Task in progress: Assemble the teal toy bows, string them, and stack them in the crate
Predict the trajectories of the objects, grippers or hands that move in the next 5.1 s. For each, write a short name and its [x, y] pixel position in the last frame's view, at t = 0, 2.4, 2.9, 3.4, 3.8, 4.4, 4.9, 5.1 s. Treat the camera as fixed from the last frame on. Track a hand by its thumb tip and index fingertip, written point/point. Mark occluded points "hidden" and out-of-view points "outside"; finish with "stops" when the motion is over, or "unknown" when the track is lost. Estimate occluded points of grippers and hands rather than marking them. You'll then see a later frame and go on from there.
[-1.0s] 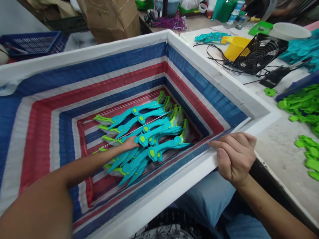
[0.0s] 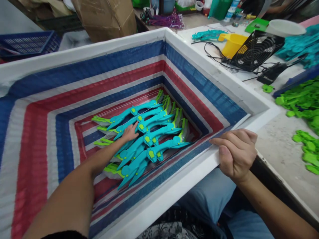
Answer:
teal and green toy bow: hidden hidden hidden outside outside outside outside [265, 233]

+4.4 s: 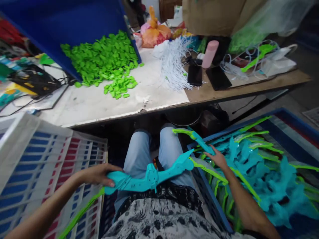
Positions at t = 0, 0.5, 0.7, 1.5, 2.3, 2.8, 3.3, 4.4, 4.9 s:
teal and green toy bow: [152, 177] [148, 178] [149, 176] [147, 169] [147, 169] [147, 169] [147, 169] [150, 167] [147, 163]
teal and green toy bow: [206, 147] [146, 140] [138, 145] [132, 142] [143, 141] stops
small green plastic cap: hidden hidden hidden [138, 103] [132, 129] [141, 140] stops
small green plastic cap: hidden hidden hidden hidden hidden hidden hidden [153, 100] [143, 138]
left hand: [115, 172]/[117, 163] [150, 181]/[148, 162] [153, 173]/[150, 160] [135, 146]/[134, 137] [142, 129]/[145, 136] [143, 136]/[145, 138] [145, 137]/[147, 135] [154, 164]/[153, 163] [149, 150]/[149, 159]
right hand: [205, 153]/[210, 146] [147, 146]/[147, 127] [136, 155]/[136, 138] [137, 100]/[138, 102] [136, 130]/[134, 127] [145, 141]/[142, 134] [146, 144]/[142, 134] [155, 95]/[155, 96] [148, 141]/[144, 137]

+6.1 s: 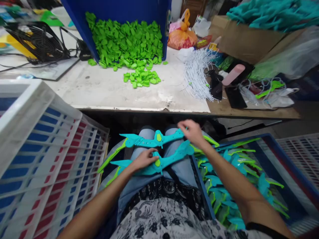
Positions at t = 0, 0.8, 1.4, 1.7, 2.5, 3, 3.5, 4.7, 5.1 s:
white bowstring: hidden hidden [219, 131] [218, 135] [215, 136] [195, 175] [199, 181] stops
white bowstring: hidden hidden [221, 128] [218, 130] [215, 132] [216, 133] [217, 140] [218, 116] [219, 116]
left hand: [160, 157]/[159, 153] [153, 148]/[153, 146] [202, 169]/[202, 170] [210, 168]/[210, 169] [219, 165]/[218, 167] [168, 177]/[160, 184] [160, 166]/[158, 161] [212, 151]/[215, 149] [213, 151]/[215, 151]
right hand: [179, 126]/[177, 125] [190, 91]/[191, 89] [227, 156]/[228, 156] [230, 164]/[229, 164] [225, 165]/[223, 165] [227, 170]/[227, 172] [233, 170]/[233, 172] [224, 145]/[223, 147] [225, 148]/[223, 148]

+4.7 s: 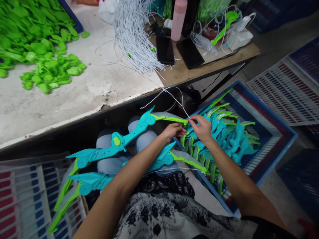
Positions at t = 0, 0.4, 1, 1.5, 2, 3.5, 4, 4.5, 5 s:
teal and green toy bow: [117, 142] [116, 142] [117, 142] [117, 142] [123, 141] [116, 148] [93, 169] [87, 174] [74, 181]
white bowstring: [174, 88] [174, 88] [174, 87] [169, 125] [31, 217] outside outside outside hidden
left hand: [183, 128]/[185, 125] [184, 127]/[185, 127] [185, 127]/[186, 127] [159, 133]/[159, 136] [26, 207]/[31, 209] outside outside outside/[5, 193] outside
right hand: [189, 120]/[189, 121] [190, 122]/[189, 123] [189, 123]/[187, 124] [184, 127]/[186, 116] [177, 129]/[176, 120] [116, 150]/[107, 145] [8, 173]/[4, 170] outside outside

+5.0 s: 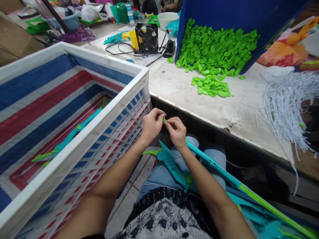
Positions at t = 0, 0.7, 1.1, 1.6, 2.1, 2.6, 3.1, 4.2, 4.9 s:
teal and green toy bow: [188, 180] [188, 180] [188, 180] [188, 180] [191, 186] [195, 189] [199, 185] [201, 190] [202, 191]
teal and green toy bow: [212, 163] [215, 164] [217, 167] [217, 176] [211, 161] stops
white bowstring: hidden hidden hidden hidden hidden [193, 203] [194, 215] [179, 198] [179, 199]
white bowstring: [214, 167] [237, 169] [241, 173] [241, 188] [229, 161] stops
left hand: [164, 115]/[165, 114] [169, 114]/[168, 118] [170, 119]/[171, 119] [173, 121]/[175, 121] [154, 188]/[156, 185] [160, 178]/[157, 185] [163, 177]/[164, 176] [144, 142]/[144, 143] [143, 140]/[144, 139]
right hand: [167, 122]/[166, 124] [170, 117]/[166, 115] [172, 116]/[169, 119] [177, 118]/[174, 120] [155, 154]/[152, 145] [159, 153]/[158, 145] [164, 156]/[159, 149] stops

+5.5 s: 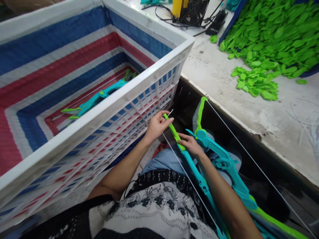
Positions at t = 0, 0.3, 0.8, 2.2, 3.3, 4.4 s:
teal and green toy bow: [202, 184] [202, 187] [196, 176] [198, 179] [207, 191] [209, 189]
teal and green toy bow: [224, 159] [224, 159] [224, 159] [224, 159] [230, 167] [219, 161]
white bowstring: [189, 181] [187, 181] [181, 170] [192, 177] [176, 177] [214, 170]
white bowstring: [259, 167] [259, 167] [259, 167] [259, 167] [259, 167] [254, 158]
left hand: [173, 119]/[170, 114] [170, 119]/[169, 116] [167, 121]/[170, 120] [168, 114]/[169, 115] [151, 126]/[150, 122] [192, 175]/[196, 169]
right hand: [178, 141]/[175, 134] [176, 117]/[174, 111] [191, 97]/[193, 99] [171, 116]/[167, 114] [207, 138]/[209, 134] [207, 153]/[209, 142]

